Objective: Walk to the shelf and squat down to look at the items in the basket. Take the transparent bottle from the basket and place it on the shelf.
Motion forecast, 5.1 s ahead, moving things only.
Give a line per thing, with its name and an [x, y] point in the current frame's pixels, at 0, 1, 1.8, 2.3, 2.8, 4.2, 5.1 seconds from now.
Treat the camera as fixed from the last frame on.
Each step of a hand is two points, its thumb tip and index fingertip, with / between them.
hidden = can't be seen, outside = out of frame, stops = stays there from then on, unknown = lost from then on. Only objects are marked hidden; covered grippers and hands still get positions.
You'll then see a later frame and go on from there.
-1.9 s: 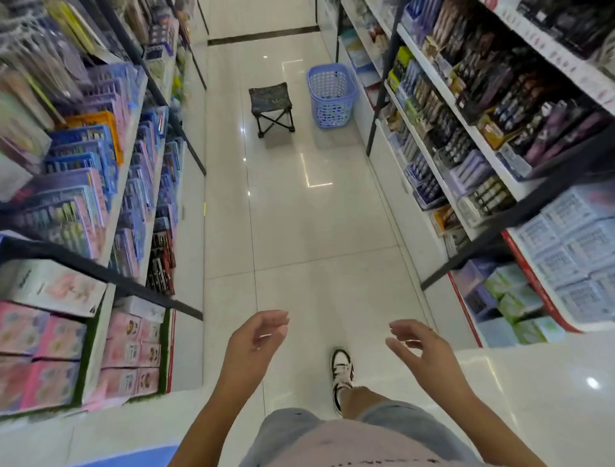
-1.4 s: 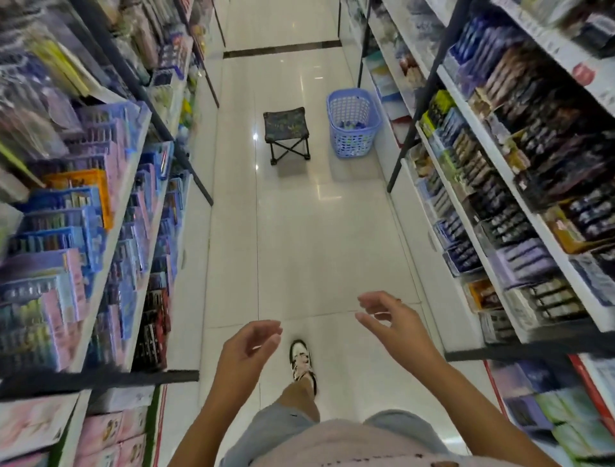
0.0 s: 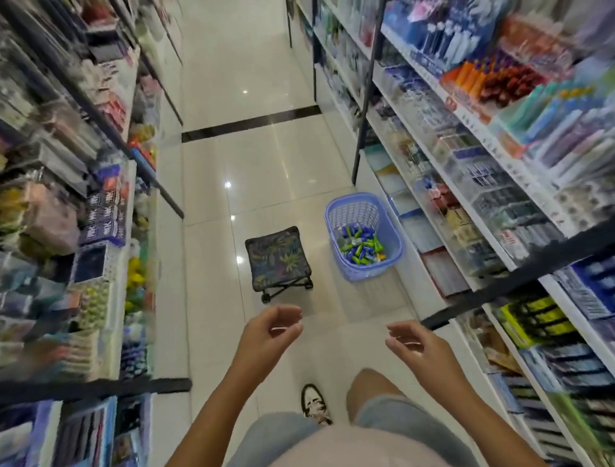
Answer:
left hand: [301, 325]/[301, 312] [346, 119]/[348, 119] [345, 216]/[343, 219] [342, 237]/[346, 235] [334, 238]/[336, 238] [350, 231]/[352, 229] [334, 228]/[341, 231]
right hand: [386, 341]/[387, 331] [381, 158]/[384, 155] [358, 240]/[363, 245] [351, 222]/[351, 220] [346, 233]/[349, 230] [339, 238]/[343, 241] [343, 234]/[342, 232]

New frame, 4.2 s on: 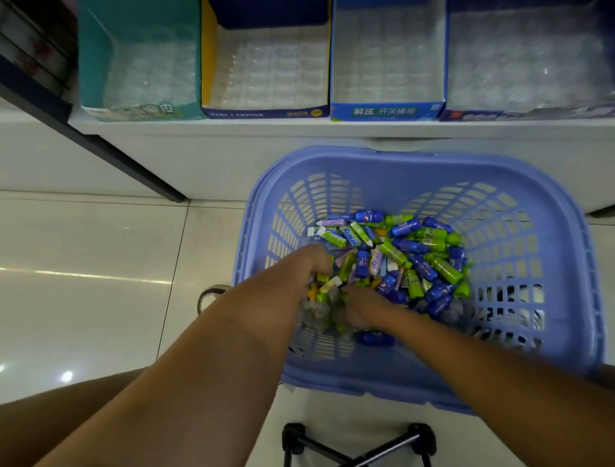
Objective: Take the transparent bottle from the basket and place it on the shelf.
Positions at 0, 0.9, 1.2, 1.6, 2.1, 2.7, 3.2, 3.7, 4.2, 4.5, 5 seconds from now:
left hand: [328, 273]/[317, 263] [311, 321]/[321, 299] [298, 300]/[303, 279] [308, 292]/[315, 273] [297, 277]/[299, 275] [303, 301]/[302, 295] [312, 283]/[317, 270] [304, 325]/[303, 314] [316, 244]/[335, 225] [321, 254]/[339, 235] [326, 268]/[332, 259]
right hand: [337, 313]/[340, 300] [326, 294]/[314, 291] [315, 313]/[305, 292] [309, 296]/[312, 286] [305, 308]/[297, 277] [321, 334]/[310, 315] [368, 327]/[372, 324] [399, 323]/[400, 312] [312, 302]/[297, 280] [316, 304]/[298, 281] [358, 308]/[351, 304]

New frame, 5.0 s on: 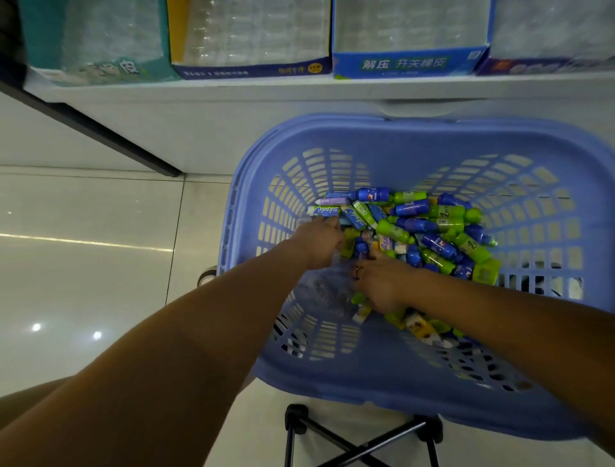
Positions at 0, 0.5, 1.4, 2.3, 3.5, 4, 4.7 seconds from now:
left hand: [331, 251]/[338, 241] [342, 310]/[351, 281] [327, 269]/[327, 242] [326, 305]/[326, 274] [315, 260]/[319, 258] [305, 283]/[311, 271] [313, 251]/[316, 236]
right hand: [365, 295]/[358, 289] [364, 318]/[364, 310] [384, 316]/[375, 296] [325, 254]/[309, 232] [355, 281]/[354, 275] [340, 238]/[326, 220] [351, 257]/[344, 245]

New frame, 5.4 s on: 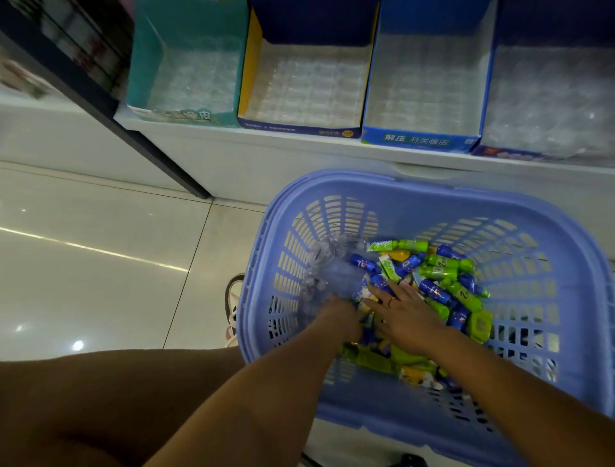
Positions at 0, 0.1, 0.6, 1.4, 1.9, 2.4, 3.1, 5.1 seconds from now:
small transparent bottle: hidden hidden hidden [364, 244] [577, 189] outside outside outside
small transparent bottle: hidden hidden hidden [333, 245] [468, 186] outside outside outside
left hand: [354, 321]/[347, 310] [357, 310]/[350, 313] [318, 257]/[322, 238] [317, 259]/[318, 248] [509, 173]/[523, 173] outside outside [317, 299]/[312, 308]
right hand: [373, 319]/[362, 292] [373, 318]/[362, 290] [364, 250]/[357, 232] [369, 249]/[370, 252] [573, 198]/[582, 183] outside outside [382, 285]/[381, 266]

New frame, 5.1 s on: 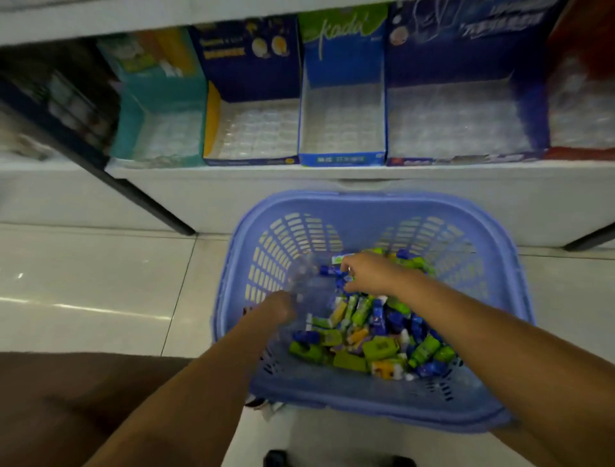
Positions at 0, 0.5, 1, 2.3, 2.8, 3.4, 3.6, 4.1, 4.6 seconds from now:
small transparent bottle: hidden hidden [317, 267] outside [604, 66] stops
small transparent bottle: hidden hidden hidden [557, 107] [604, 82] outside [612, 82] [606, 87] [611, 85]
left hand: [290, 309]/[288, 319] [296, 289]/[292, 290] [310, 278]/[313, 282] [567, 108]/[564, 110] [604, 93]/[587, 84] [590, 184]/[609, 123] [589, 184]/[612, 123] [583, 185]/[603, 128] [332, 269]/[332, 269]
right hand: [345, 287]/[344, 271] [310, 285]/[308, 285] [309, 274]/[314, 267] outside outside [601, 81]/outside [597, 85]/outside [594, 90]/outside [380, 231]/[389, 234]

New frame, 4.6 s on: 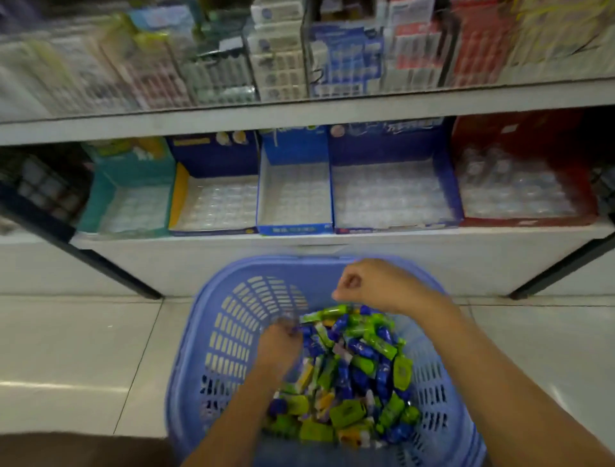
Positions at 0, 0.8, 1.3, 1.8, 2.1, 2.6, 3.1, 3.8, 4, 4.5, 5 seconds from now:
small transparent bottle: hidden hidden hidden [389, 239] [578, 177] [531, 152] [523, 152] stops
small transparent bottle: hidden hidden hidden [348, 294] [469, 229] [511, 203] [504, 191] [540, 163] [533, 167] [529, 165] [526, 168]
left hand: [295, 330]/[295, 330] [270, 332]/[263, 315] [272, 337]/[273, 339] [354, 286]/[345, 301] [477, 234]/[467, 233] [516, 201]/[498, 195] [512, 190]/[492, 190] [515, 230]/[517, 201] [514, 231]/[514, 201] stops
right hand: [332, 294]/[341, 296] [294, 322]/[280, 307] [300, 326]/[295, 317] [404, 235]/[402, 231] [569, 169]/[583, 155] [536, 151]/[542, 137] [537, 142]/[549, 151] [528, 164]/[551, 151] [524, 165]/[544, 154] [517, 165]/[534, 153] [522, 163]/[534, 155]

